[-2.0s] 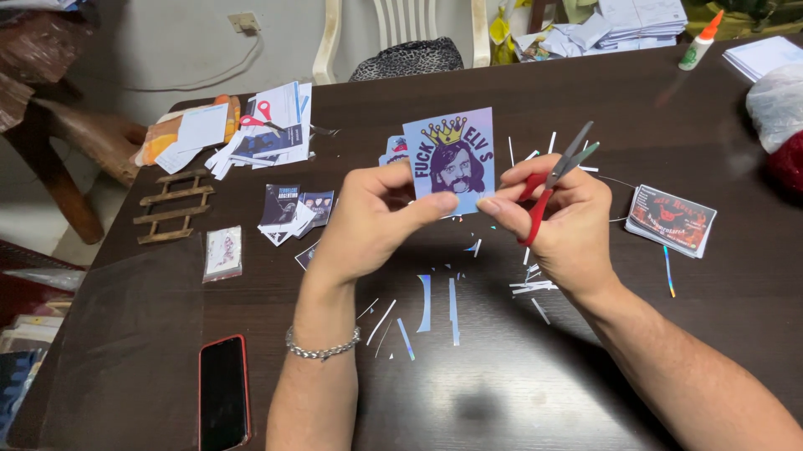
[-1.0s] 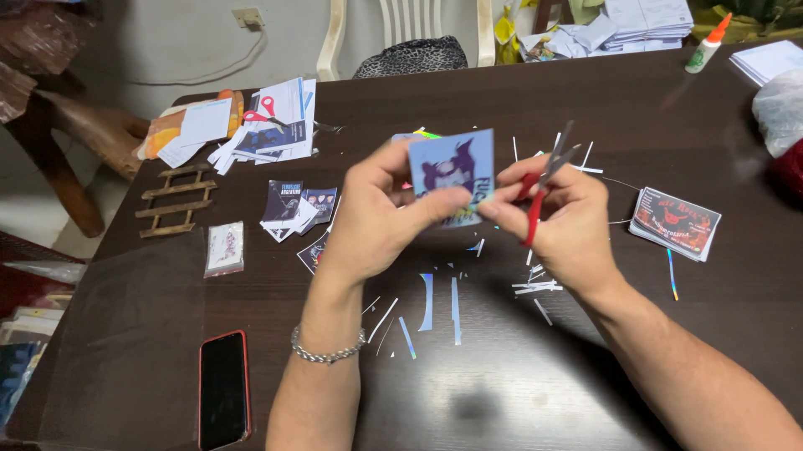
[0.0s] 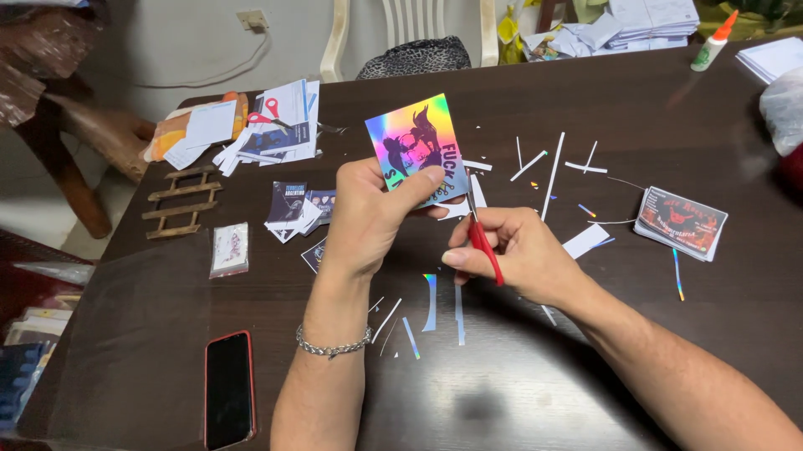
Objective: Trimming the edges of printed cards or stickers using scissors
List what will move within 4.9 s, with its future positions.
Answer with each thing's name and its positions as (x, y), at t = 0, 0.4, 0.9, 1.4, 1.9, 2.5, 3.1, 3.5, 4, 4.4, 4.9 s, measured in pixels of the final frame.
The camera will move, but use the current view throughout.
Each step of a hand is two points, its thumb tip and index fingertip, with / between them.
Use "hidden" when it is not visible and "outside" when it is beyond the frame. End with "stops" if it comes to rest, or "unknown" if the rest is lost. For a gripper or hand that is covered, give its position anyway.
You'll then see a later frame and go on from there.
holographic sticker of a crowned man: (418, 150) (418, 151) (417, 156) (414, 162) (421, 167) (424, 170) (432, 176) (427, 194) (433, 198) (443, 204) (447, 211)
red-handled scissors: (478, 229) (477, 230) (480, 237) (480, 244) (484, 247) (483, 247) (486, 246) (482, 251) (486, 253) (495, 258) (499, 262)
left hand: (444, 170)/(439, 179) (444, 174)/(441, 183) (443, 182)/(441, 190) (448, 192)/(442, 200) (450, 197)/(449, 219) (453, 199)/(449, 222) (457, 207)/(450, 229) (439, 193)/(432, 217) (448, 199)/(438, 225) (454, 203)/(449, 228) (458, 213)/(452, 231)
right hand: (446, 261)/(447, 247) (447, 263)/(449, 251) (448, 270)/(454, 257) (442, 271)/(453, 273) (446, 273)/(456, 273) (446, 268)/(457, 279) (450, 264)/(460, 279) (443, 269)/(456, 285) (444, 264)/(455, 283) (450, 271)/(459, 283) (457, 270)/(462, 278)

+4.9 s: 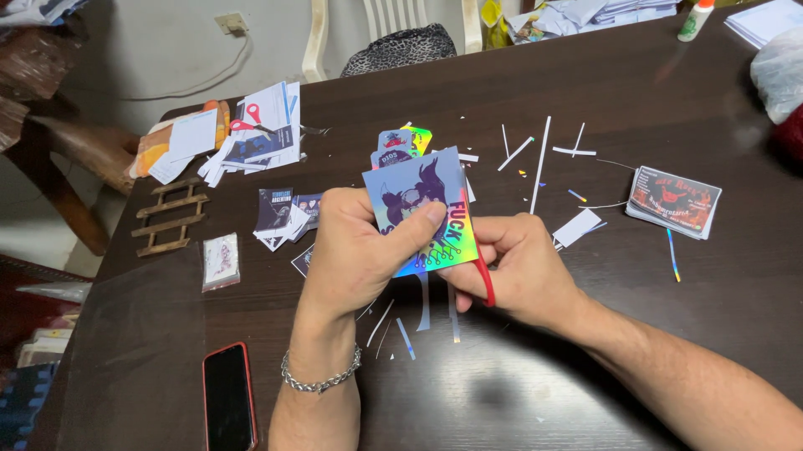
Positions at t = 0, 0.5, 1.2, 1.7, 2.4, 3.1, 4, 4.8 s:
holographic sticker of a crowned man: (422, 213) (413, 224) (422, 236) (427, 237) (409, 230) (413, 240) (441, 251) (397, 172)
red-handled scissors: (481, 261) (473, 270) (480, 273) (483, 281) (501, 199) (486, 238) (523, 197) (517, 175)
left hand: (434, 213)/(428, 233) (425, 202)/(422, 226) (441, 210)/(426, 245) (441, 212)/(430, 242) (430, 203)/(442, 194) (436, 218)/(437, 219) (470, 246)/(441, 260) (434, 165)/(423, 158)
right hand: (438, 272)/(443, 280) (431, 277)/(436, 285) (432, 279)/(438, 279) (432, 275)/(442, 275) (471, 248)/(478, 243) (462, 282)/(456, 261) (469, 235)/(475, 193) (467, 215)/(472, 190)

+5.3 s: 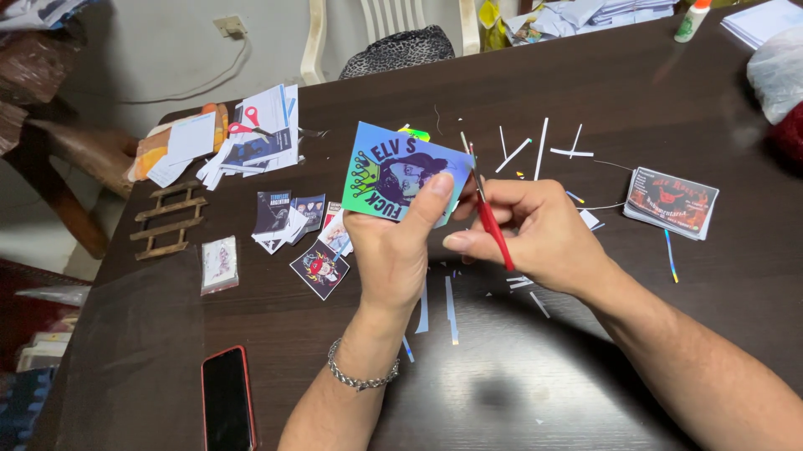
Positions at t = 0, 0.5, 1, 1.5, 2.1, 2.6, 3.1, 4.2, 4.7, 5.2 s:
holographic sticker of a crowned man: (404, 175) (406, 176) (437, 188) (449, 216) (399, 207) (447, 190) (323, 125) (437, 180) (392, 147) (394, 150)
red-handled scissors: (484, 208) (485, 209) (578, 150) (536, 177) (489, 210) (565, 152) (572, 140) (536, 162) (502, 183) (470, 218)
left hand: (445, 176)/(430, 165) (446, 177)/(429, 163) (472, 207)/(467, 192) (464, 201)/(450, 229) (414, 184)/(410, 203) (441, 193)/(438, 195) (334, 138)/(346, 140) (436, 196)/(422, 161) (429, 168)/(426, 160) (430, 171)/(429, 171)
right hand: (452, 244)/(459, 225) (450, 244)/(462, 237) (509, 178)/(522, 142) (473, 203)/(495, 171) (460, 250)/(463, 230) (495, 178)/(515, 147) (508, 162)/(521, 144) (480, 190)/(496, 161) (460, 225)/(463, 193) (439, 250)/(440, 229)

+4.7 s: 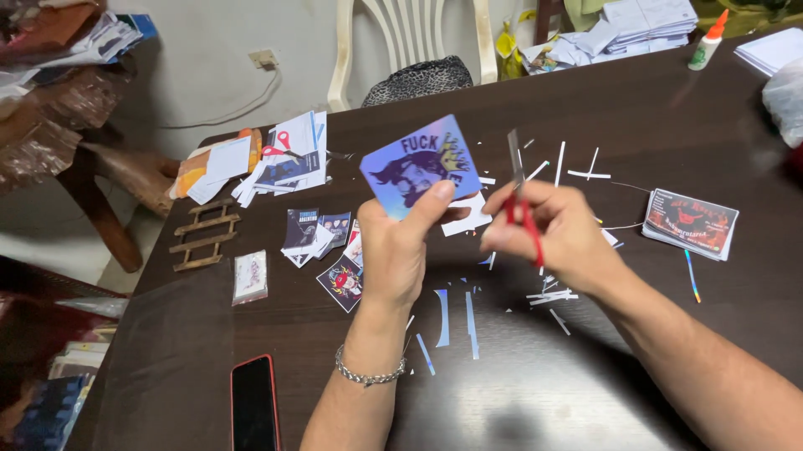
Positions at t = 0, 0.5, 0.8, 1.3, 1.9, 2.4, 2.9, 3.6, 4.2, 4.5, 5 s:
holographic sticker of a crowned man: (420, 167) (422, 169) (421, 173) (420, 174) (419, 176) (425, 182) (430, 186) (428, 199) (434, 204) (439, 205) (445, 211)
red-handled scissors: (521, 200) (490, 233) (490, 234) (489, 238) (488, 242) (492, 244) (495, 244) (491, 250) (494, 250) (498, 250) (502, 253)
left hand: (454, 185)/(451, 178) (454, 188)/(453, 188) (450, 191)/(449, 186) (447, 193)/(446, 185) (452, 197)/(445, 185) (464, 204)/(454, 188) (467, 214)/(459, 200) (449, 206)/(444, 229) (455, 210)/(448, 239) (457, 211)/(451, 239) (464, 210)/(461, 223)
right hand: (481, 239)/(483, 209) (461, 263)/(462, 243) (458, 264)/(462, 248) (459, 268)/(462, 251) (459, 269)/(464, 264) (461, 269)/(468, 267) (461, 267)/(471, 272) (455, 270)/(465, 273) (451, 268)/(461, 275) (454, 265)/(464, 277) (465, 262)/(470, 270)

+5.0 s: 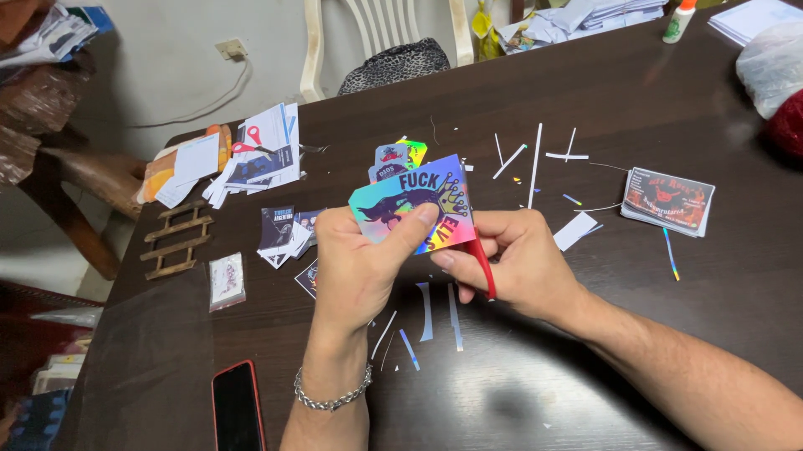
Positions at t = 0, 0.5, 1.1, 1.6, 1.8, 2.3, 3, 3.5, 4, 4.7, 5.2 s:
holographic sticker of a crowned man: (414, 207) (411, 214) (414, 223) (418, 226) (419, 224) (408, 195) (410, 216) (379, 223) (393, 224) (391, 223) (434, 250)
red-handled scissors: (477, 247) (473, 250) (476, 256) (478, 256) (475, 235) (517, 189) (503, 190) (470, 222) (461, 232) (461, 233) (496, 200)
left hand: (434, 205)/(432, 219) (414, 211)/(411, 219) (414, 216)/(417, 228) (420, 217)/(417, 244) (419, 216)/(414, 244) (411, 187)/(410, 220) (423, 215)/(418, 196) (395, 201)/(391, 215) (414, 200)/(403, 217) (414, 200)/(408, 210) (460, 243)/(443, 253)
right hand: (438, 259)/(444, 267) (434, 262)/(440, 271) (435, 269)/(436, 267) (436, 266)/(441, 267) (437, 260)/(443, 262) (458, 218)/(474, 182) (454, 227)/(468, 187) (445, 264)/(443, 233) (437, 268)/(434, 244) (438, 266)/(437, 248) (448, 241)/(458, 194)

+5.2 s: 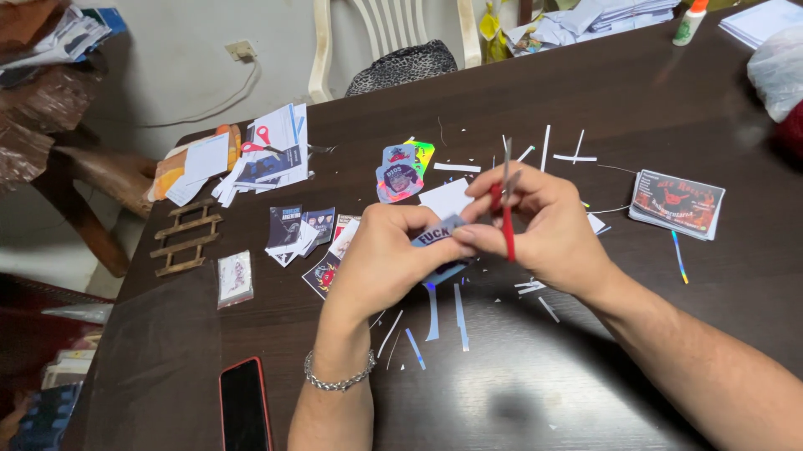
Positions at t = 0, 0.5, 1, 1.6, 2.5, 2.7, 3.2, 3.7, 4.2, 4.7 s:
holographic sticker of a crowned man: (442, 248) (435, 190) (392, 186) (395, 188) (467, 221) (447, 192) (457, 163) (412, 169) (381, 156) (399, 174)
red-handled scissors: (504, 199) (536, 168) (476, 218) (474, 222) (531, 180) (536, 168) (537, 176) (662, 214) (630, 250) (740, 200)
left hand: (468, 241)/(451, 251) (487, 190)/(471, 191) (431, 178)/(420, 162) (428, 179)/(414, 164) (491, 234)/(485, 206) (451, 200)/(440, 200) (461, 191)/(451, 202) (407, 190)/(388, 195) (370, 173)/(349, 178) (372, 179)/(363, 201)
right hand: (456, 239)/(466, 193) (477, 196)/(493, 165) (451, 251)/(452, 230) (451, 251)/(451, 235) (474, 212)/(493, 170) (475, 203)/(493, 163) (474, 192)/(496, 166) (593, 221)/(607, 207) (585, 266)/(592, 248) (671, 195)/(685, 194)

